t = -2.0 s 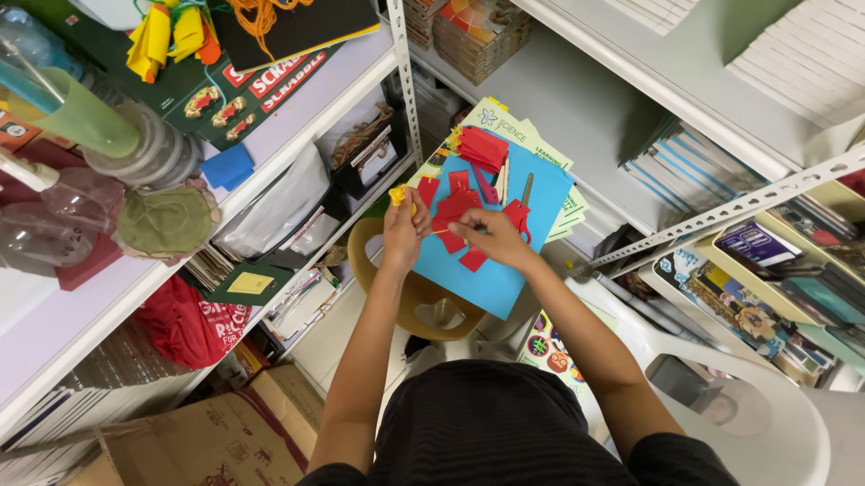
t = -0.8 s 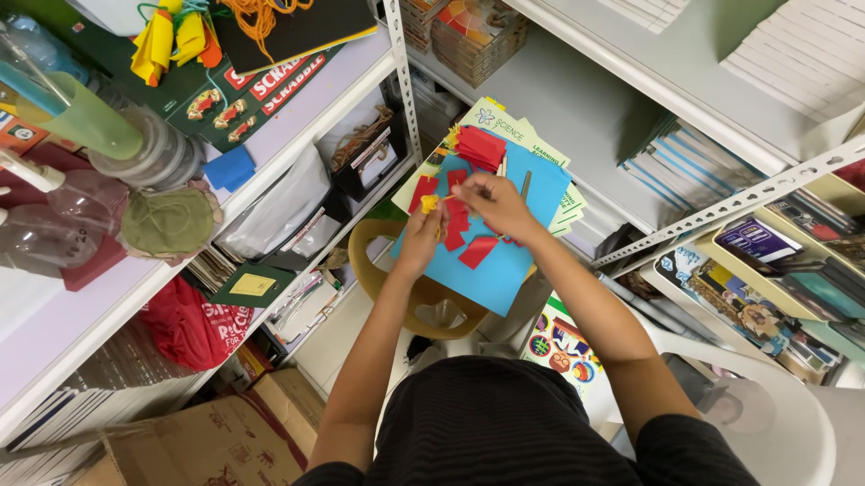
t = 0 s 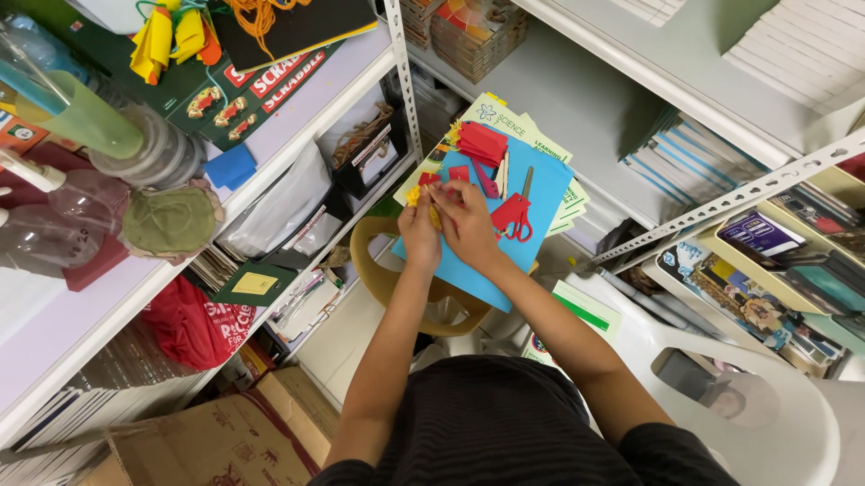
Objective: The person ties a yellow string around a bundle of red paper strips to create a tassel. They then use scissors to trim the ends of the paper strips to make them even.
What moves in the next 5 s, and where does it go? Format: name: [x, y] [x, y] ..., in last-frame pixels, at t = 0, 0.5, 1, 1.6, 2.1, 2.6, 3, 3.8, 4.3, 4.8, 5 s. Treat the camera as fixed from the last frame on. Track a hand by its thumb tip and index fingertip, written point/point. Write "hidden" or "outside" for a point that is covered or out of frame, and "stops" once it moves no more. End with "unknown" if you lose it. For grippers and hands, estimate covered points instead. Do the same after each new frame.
yellow yarn tassel: [416, 198] [426, 196] [418, 198] [396, 190] [416, 183] [389, 176] [377, 159] [388, 154] [423, 177] [421, 191] [423, 194]
left hand: [420, 190]/[437, 185] [430, 195]/[441, 198] [418, 184]/[430, 198] [399, 180]/[409, 194] [421, 174]/[431, 189] [398, 169]/[405, 185] [385, 152]/[390, 171] [395, 148]/[398, 167] [430, 184]/[432, 194] [432, 194]/[431, 207] [431, 200]/[436, 211]
right hand: [439, 209]/[431, 187] [443, 206]/[442, 192] [453, 219]/[448, 194] [504, 210]/[499, 202] [461, 207]/[458, 186] [472, 227]/[467, 220] [486, 220]/[485, 218] [418, 214]/[416, 214] [430, 199]/[436, 207] [421, 205]/[425, 200] [429, 204]/[430, 201]

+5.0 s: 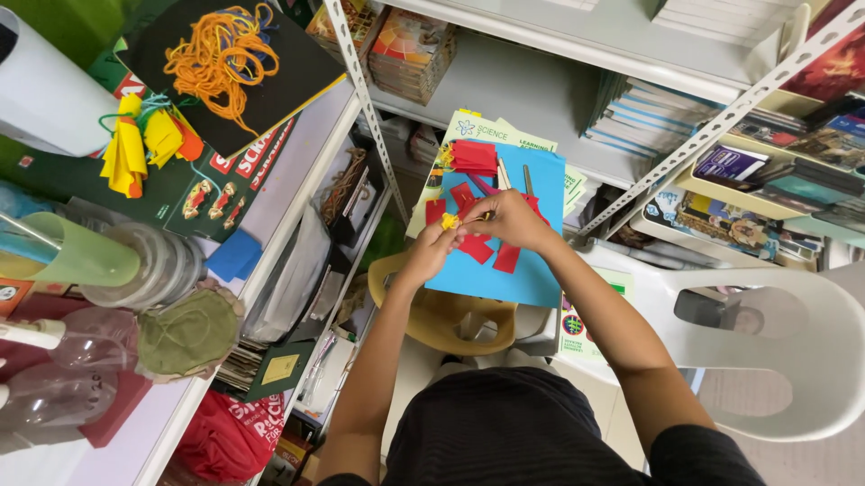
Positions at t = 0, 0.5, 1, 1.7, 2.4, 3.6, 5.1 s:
yellow yarn tassel: [449, 223] [450, 217] [449, 211] [465, 217] [453, 209] [444, 207] [491, 216]
left hand: [454, 225]/[462, 234] [457, 220]/[456, 235] [455, 213]/[457, 230] [471, 221]/[469, 235] [460, 207]/[469, 216] [452, 203]/[460, 211] [500, 220]/[497, 235]
right hand: [464, 230]/[464, 227] [470, 221]/[460, 209] [474, 220]/[464, 211] [486, 214]/[488, 214] [487, 205]/[486, 196] [465, 208]/[465, 197] [533, 230]/[505, 190]

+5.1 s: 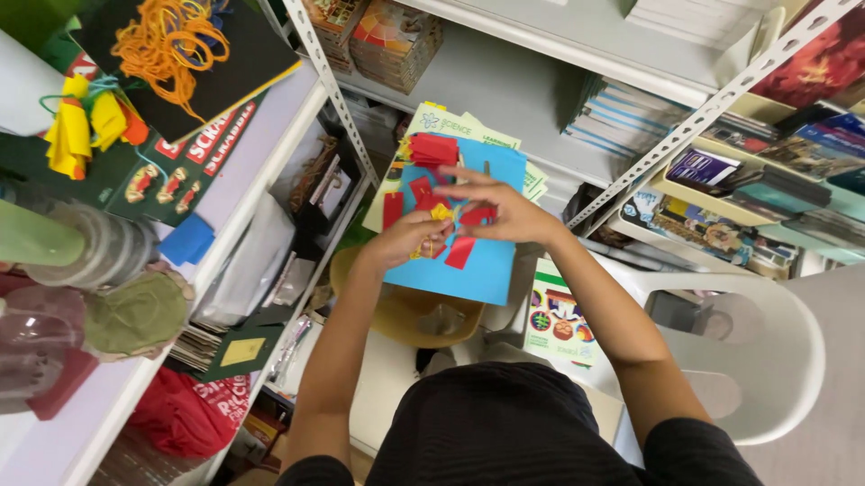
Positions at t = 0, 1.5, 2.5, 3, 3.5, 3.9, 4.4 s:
yellow yarn tassel: [438, 216] [449, 224] [443, 192] [439, 186] [455, 182] [468, 176] [477, 180]
red-handled scissors: [487, 173] [487, 173] [513, 180] [503, 193] [548, 176] [523, 212] [524, 209]
left hand: [447, 220]/[443, 235] [458, 214]/[466, 219] [437, 195]/[439, 210] [434, 189]/[441, 203] [450, 188]/[458, 204] [465, 183]/[474, 197] [475, 189]/[484, 201]
right hand: [466, 234]/[437, 192] [475, 212]/[465, 201] [514, 174]/[519, 166] [501, 220]/[515, 223] [550, 199]/[549, 200] [561, 221]/[545, 248] [555, 213]/[539, 241]

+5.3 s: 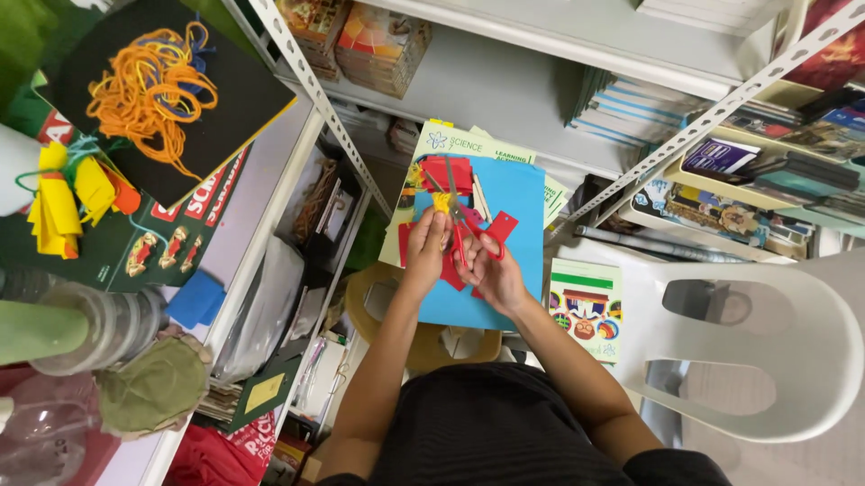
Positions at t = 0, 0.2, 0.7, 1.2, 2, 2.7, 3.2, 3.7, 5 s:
yellow yarn tassel: [442, 204] [443, 203] [426, 192] [425, 193] [434, 206] [413, 196] [420, 197] [429, 209] [413, 183]
red-handled scissors: [456, 213] [456, 211] [454, 217] [452, 220] [447, 208] [452, 239] [450, 232] [450, 226] [444, 225]
left hand: [440, 215]/[449, 229] [439, 214]/[451, 226] [420, 200]/[432, 212] [421, 201]/[432, 216] [430, 214]/[439, 228] [411, 207]/[421, 219] [420, 209]/[425, 217] [435, 221]/[431, 222] [410, 201]/[408, 190]
right hand: [487, 234]/[470, 253] [487, 231]/[465, 250] [483, 240]/[456, 258] [479, 241]/[457, 264] [471, 230]/[463, 249] [484, 256]/[472, 279] [483, 249]/[470, 270] [479, 241]/[461, 269] [471, 248]/[454, 270]

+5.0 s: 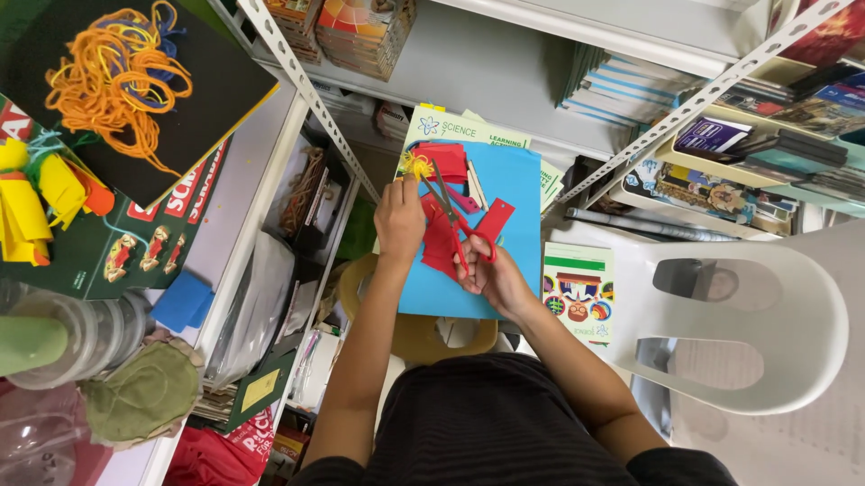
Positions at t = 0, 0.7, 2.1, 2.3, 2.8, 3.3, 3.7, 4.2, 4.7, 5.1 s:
yellow yarn tassel: [415, 169] [416, 175] [431, 188] [436, 191] [439, 197] [454, 206] [431, 195] [428, 192] [438, 193] [445, 198]
red-handled scissors: [451, 213] [452, 212] [473, 226] [474, 228] [471, 227] [467, 218] [485, 231] [479, 230] [501, 235] [498, 233]
left hand: [412, 187]/[410, 176] [413, 195]/[410, 182] [423, 205]/[423, 191] [424, 210]/[428, 198] [428, 214]/[433, 207] [441, 221]/[445, 212] [426, 206]/[426, 207] [426, 202]/[437, 214] [431, 201]/[439, 217] [439, 207]/[443, 223]
right hand: [479, 236]/[461, 259] [477, 231]/[461, 256] [502, 242]/[487, 271] [502, 243]/[489, 270] [500, 242]/[489, 268] [489, 237]/[485, 256] [516, 248]/[499, 272] [513, 256]/[500, 276] [530, 251]/[519, 271] [530, 249]/[520, 270]

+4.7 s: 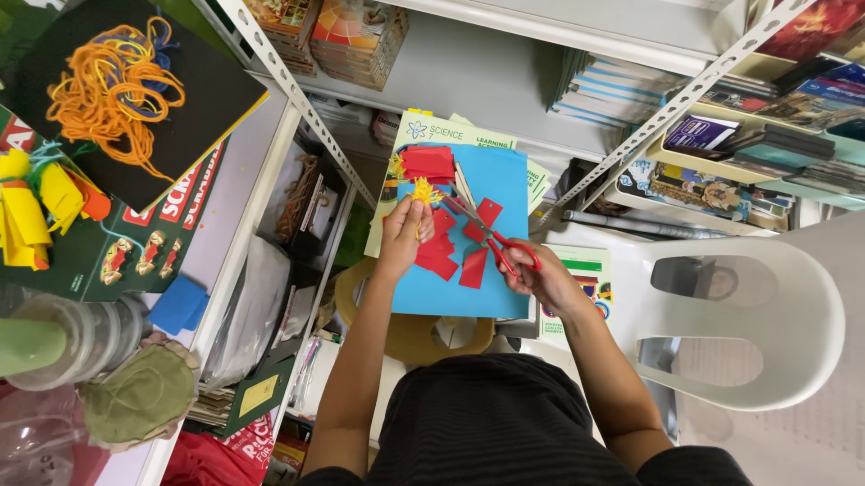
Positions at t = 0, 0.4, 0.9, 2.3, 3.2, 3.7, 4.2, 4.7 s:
yellow yarn tassel: [424, 194] [432, 199] [432, 198] [430, 195] [427, 196] [431, 198] [437, 202] [443, 204]
red-handled scissors: [487, 232] [483, 230] [480, 233] [474, 227] [473, 228] [475, 230] [474, 222] [466, 215]
left hand: [418, 202]/[426, 217] [426, 208]/[431, 224] [429, 208]/[435, 222] [427, 206]/[433, 220] [424, 207]/[430, 220] [427, 208]/[431, 213] [435, 211]/[434, 220] [441, 214]/[447, 227]
right hand: [515, 246]/[506, 267] [515, 244]/[507, 266] [515, 246]/[514, 265] [508, 245]/[494, 271] [509, 241]/[495, 267] [509, 242]/[496, 271] [509, 234]/[502, 263] [500, 234]/[491, 255]

